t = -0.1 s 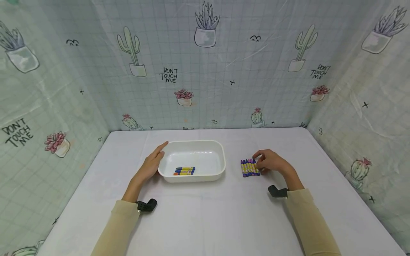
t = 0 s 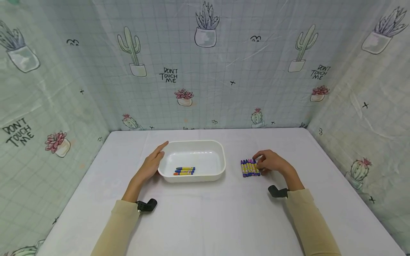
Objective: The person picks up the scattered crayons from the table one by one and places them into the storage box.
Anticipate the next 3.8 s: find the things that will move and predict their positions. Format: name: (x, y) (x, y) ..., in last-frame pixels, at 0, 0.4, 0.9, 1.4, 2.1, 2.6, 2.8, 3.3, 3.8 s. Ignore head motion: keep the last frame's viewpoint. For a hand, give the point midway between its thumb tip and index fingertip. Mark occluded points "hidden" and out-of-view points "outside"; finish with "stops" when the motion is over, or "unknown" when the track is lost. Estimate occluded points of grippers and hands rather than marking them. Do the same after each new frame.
dark-tipped crayon with yellow wrapper: (257, 167) (258, 167) (259, 167) (259, 167) (259, 166) (258, 164) (258, 163) (256, 161) (250, 155)
right hand: (254, 164) (254, 164) (255, 164) (255, 166) (255, 164) (254, 161) (254, 160) (253, 158) (246, 154)

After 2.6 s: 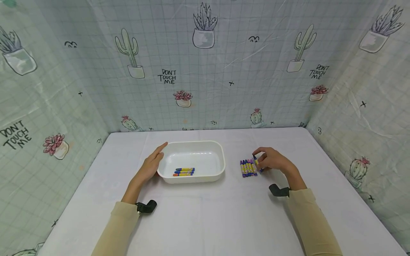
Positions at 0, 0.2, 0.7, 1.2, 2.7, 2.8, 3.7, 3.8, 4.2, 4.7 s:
dark-tipped crayon with yellow wrapper: (258, 164) (257, 162) (256, 161) (249, 155) (205, 151) (202, 153) (189, 158) (188, 159) (186, 164) (185, 167)
right hand: (254, 161) (253, 160) (252, 158) (245, 154) (200, 151) (197, 153) (183, 159) (182, 160) (184, 164) (183, 167)

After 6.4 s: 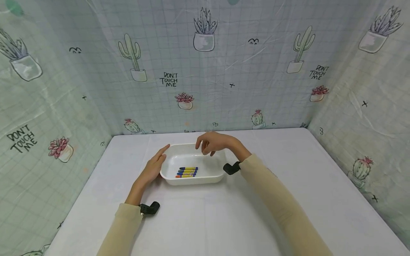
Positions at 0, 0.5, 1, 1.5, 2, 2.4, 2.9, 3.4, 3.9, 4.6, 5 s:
right hand: (199, 152) (217, 151) (236, 152) (252, 158) (255, 164) (254, 165) (253, 165) (254, 166) (255, 166) stops

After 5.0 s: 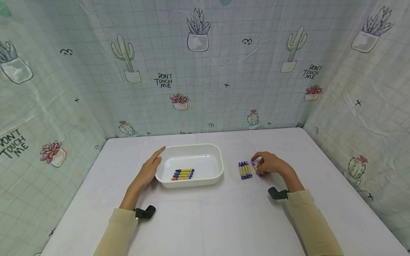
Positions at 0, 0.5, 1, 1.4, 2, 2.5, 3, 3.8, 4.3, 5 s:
purple crayon with yellow wrapper: (256, 168) (255, 166) (255, 164) (254, 163) (252, 162) (245, 157) (236, 151) (212, 148) (194, 154) (186, 163)
right hand: (253, 168) (252, 165) (251, 163) (251, 162) (248, 161) (242, 155) (232, 150) (207, 148) (190, 155) (183, 164)

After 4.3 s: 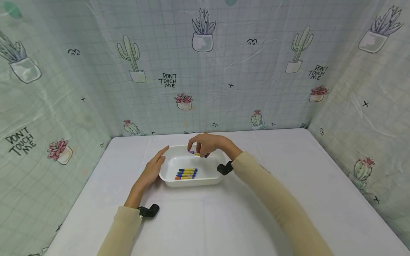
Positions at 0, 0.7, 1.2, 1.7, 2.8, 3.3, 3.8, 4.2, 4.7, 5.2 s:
purple crayon with yellow wrapper: (198, 154) (190, 162) (189, 167) stops
right hand: (193, 155) (186, 163) (186, 166) (185, 167) (194, 154) (222, 151) (248, 159) (251, 165) stops

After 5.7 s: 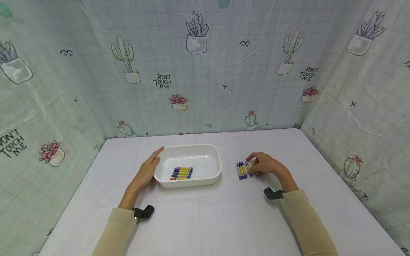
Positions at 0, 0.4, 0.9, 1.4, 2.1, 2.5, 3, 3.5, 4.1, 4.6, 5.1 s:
pink crayon with yellow wrapper: (249, 169) (251, 168) (251, 168) (251, 166) (242, 159) (222, 148) (194, 152) (186, 161) (184, 165) stops
right hand: (246, 167) (248, 167) (248, 168) (247, 165) (239, 157) (218, 147) (188, 152) (181, 162) (182, 166) stops

